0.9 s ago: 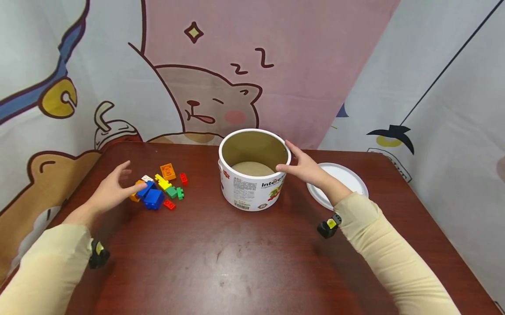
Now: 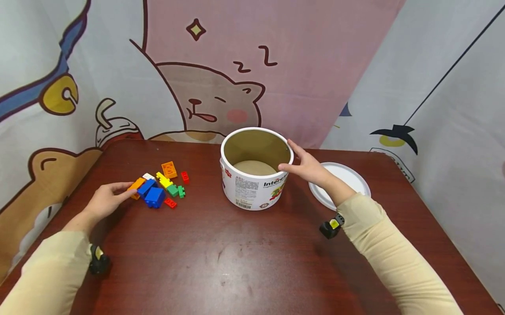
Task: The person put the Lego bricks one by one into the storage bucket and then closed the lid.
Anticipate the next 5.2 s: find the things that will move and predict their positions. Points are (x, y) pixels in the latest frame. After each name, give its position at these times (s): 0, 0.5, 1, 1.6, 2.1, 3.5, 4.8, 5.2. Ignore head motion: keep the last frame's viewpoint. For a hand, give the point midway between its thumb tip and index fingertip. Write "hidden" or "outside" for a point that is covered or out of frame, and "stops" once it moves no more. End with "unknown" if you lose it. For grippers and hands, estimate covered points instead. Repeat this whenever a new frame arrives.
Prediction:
long orange Lego brick: (137, 187) (135, 185) (135, 173) (151, 160) (170, 149) (239, 137) hidden (253, 170)
left hand: (139, 187) (135, 184) (133, 171) (149, 158) (168, 145) (241, 133) (247, 136) (195, 138)

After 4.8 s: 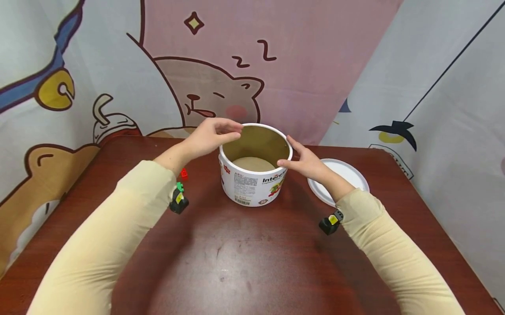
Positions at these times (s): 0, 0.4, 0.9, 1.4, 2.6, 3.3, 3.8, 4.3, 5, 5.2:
flat blue Lego brick: (145, 183) (145, 183) (145, 183) (145, 183) (143, 185) (140, 176) (149, 163) (165, 150) (188, 135) (198, 132)
left hand: (246, 132) (193, 134) (158, 158) (147, 175) (147, 185) (145, 174) (153, 161) (170, 147) (193, 131) (202, 130)

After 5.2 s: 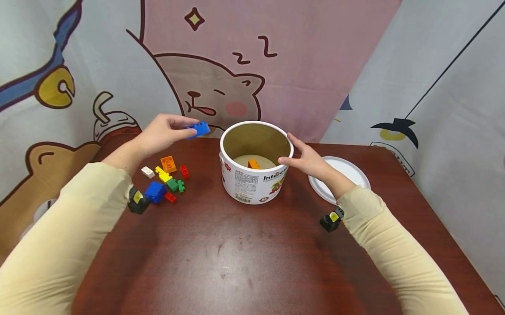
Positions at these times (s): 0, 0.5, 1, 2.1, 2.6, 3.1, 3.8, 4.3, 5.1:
flat blue Lego brick: (199, 129) (227, 129) (251, 137) hidden hidden hidden hidden hidden hidden
white Lego brick: (148, 171) (148, 171) (148, 171) (148, 171) (148, 171) (148, 171) (150, 173) (148, 173) (155, 155)
left hand: (203, 128) (231, 126) (257, 135) (247, 133) (186, 140) (160, 156) (153, 174) (151, 175) (159, 156)

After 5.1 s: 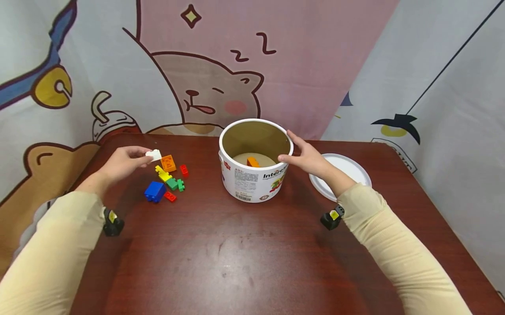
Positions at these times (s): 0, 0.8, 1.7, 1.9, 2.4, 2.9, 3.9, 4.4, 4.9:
white Lego brick: (153, 155) (169, 142) (203, 128) (213, 126) (234, 128) hidden hidden hidden hidden
left hand: (158, 156) (173, 143) (207, 128) (217, 126) (238, 128) (246, 133) (176, 156) (163, 175) (163, 186)

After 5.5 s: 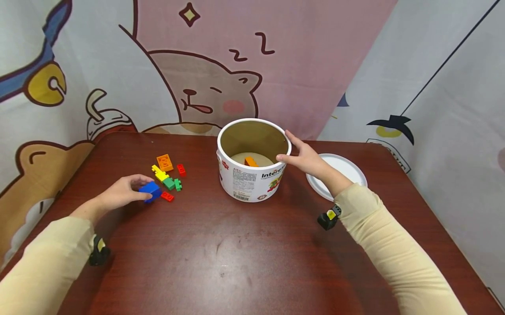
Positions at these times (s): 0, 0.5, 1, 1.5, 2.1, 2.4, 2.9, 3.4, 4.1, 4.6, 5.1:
tall blue Lego block: (151, 192) (150, 181) (153, 165) (165, 145) (184, 130) (200, 127) (224, 127) (245, 134) hidden hidden hidden
left hand: (159, 189) (158, 177) (160, 161) (172, 141) (195, 125) (209, 123) (233, 124) (255, 132) (246, 128) (189, 131) (161, 149)

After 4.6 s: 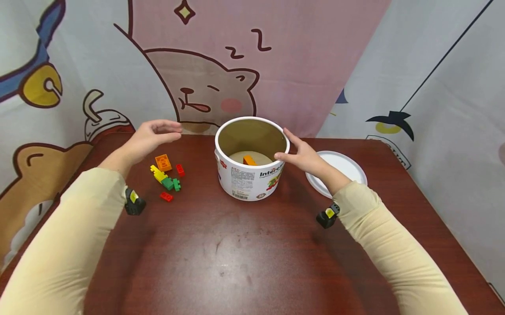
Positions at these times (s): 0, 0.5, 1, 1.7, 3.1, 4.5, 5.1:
small yellow Lego brick: (154, 169) (154, 169) (154, 169) (154, 175) (151, 141) (220, 126) (246, 134)
left hand: (186, 131) (159, 149) (158, 166) (161, 178) (154, 143) (223, 127) (251, 135)

